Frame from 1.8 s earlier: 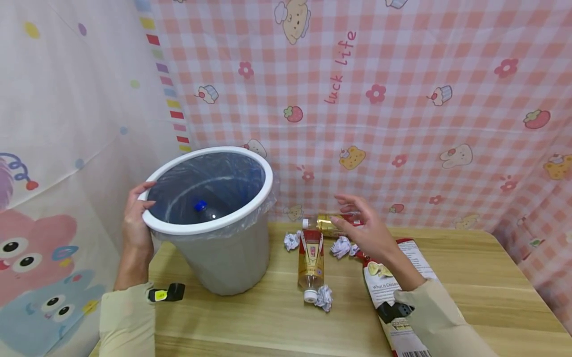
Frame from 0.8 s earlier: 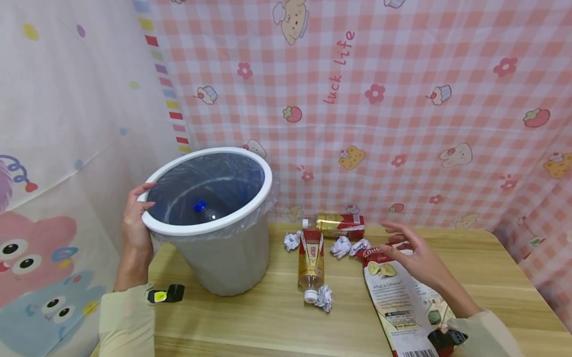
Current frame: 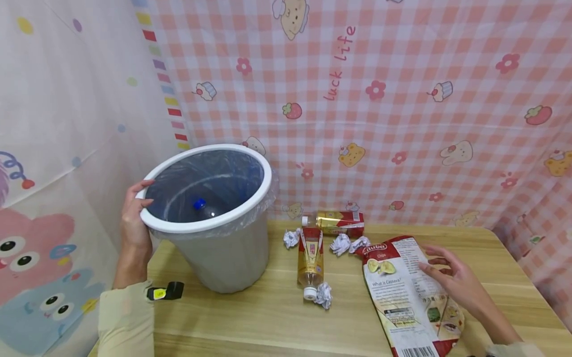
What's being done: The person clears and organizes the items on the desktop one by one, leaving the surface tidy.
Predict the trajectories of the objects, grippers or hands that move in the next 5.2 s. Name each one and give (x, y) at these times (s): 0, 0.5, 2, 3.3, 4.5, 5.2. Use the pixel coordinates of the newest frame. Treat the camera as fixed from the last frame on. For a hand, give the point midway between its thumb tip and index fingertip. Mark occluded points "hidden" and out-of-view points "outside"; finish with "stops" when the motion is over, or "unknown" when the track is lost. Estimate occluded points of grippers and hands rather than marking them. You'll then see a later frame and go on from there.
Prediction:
red and white cassava chips bag: (408, 297) (408, 297) (404, 298) (394, 297) (389, 284) (382, 278)
right hand: (414, 251) (428, 260) (418, 276) (405, 288) (394, 256) (393, 239)

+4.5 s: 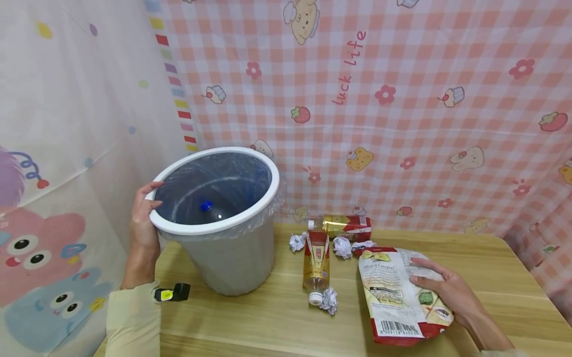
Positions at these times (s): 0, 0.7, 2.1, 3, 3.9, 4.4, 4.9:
red and white cassava chips bag: (400, 293) (395, 287) (385, 264) (366, 241) (344, 213) (332, 197) (313, 184)
right hand: (402, 262) (401, 244) (393, 218) (383, 190) (372, 163) (364, 143) (346, 127)

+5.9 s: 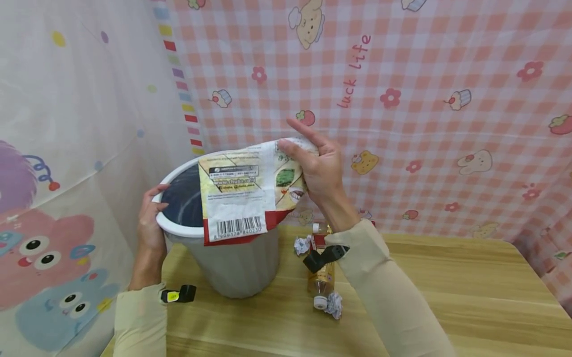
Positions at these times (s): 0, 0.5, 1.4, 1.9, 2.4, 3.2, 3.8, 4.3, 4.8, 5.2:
red and white cassava chips bag: (250, 189) (221, 199) (208, 215) (211, 223) (217, 219) (214, 204) (209, 198) stops
left hand: (170, 193) (167, 190) (155, 186) (156, 186) (156, 186) (157, 186) (155, 185) (153, 184) (157, 189) (165, 192)
right hand: (284, 133) (249, 139) (226, 154) (225, 161) (225, 174) (227, 169) (230, 158) (232, 157) (232, 158) (235, 154)

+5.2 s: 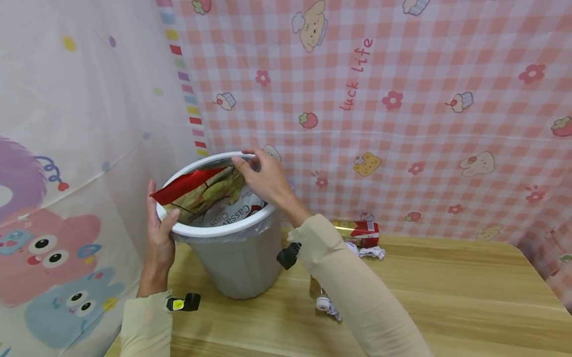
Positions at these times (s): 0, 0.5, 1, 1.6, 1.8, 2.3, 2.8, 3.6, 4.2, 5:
plastic bottle with red and gold label: (316, 287) (316, 287) (316, 287) (316, 287) (316, 287) (316, 287) (316, 287) (316, 287) (336, 267) (334, 266)
right hand: (239, 156) (277, 148) (321, 160) (357, 179) (363, 190) (359, 213) (346, 232) (329, 246) (324, 247) (321, 249)

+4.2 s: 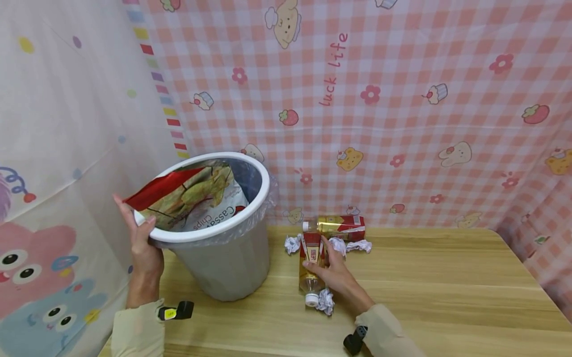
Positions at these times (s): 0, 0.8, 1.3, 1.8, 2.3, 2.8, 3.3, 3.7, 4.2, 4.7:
plastic bottle with red and gold label: (312, 265) (311, 265) (311, 263) (310, 255) (313, 245) (312, 233) (313, 225) (313, 215) (309, 204) (299, 189)
right hand: (311, 244) (308, 246) (308, 244) (309, 237) (313, 225) (313, 212) (314, 204) (314, 194) (313, 183) (304, 167)

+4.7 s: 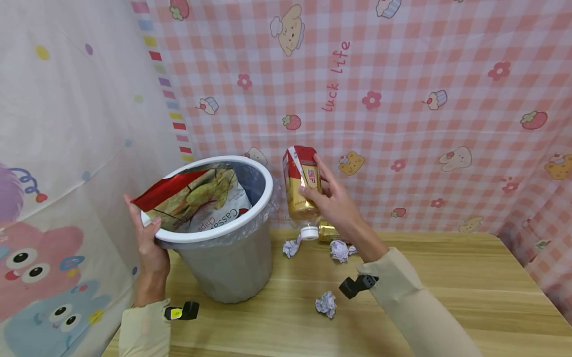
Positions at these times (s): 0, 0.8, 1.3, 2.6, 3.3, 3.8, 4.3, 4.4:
plastic bottle with red and gold label: (303, 189) (263, 155) (239, 152) (205, 180) (212, 197) (209, 210) stops
right hand: (307, 170) (266, 135) (241, 131) (202, 170) (209, 189) (207, 204) stops

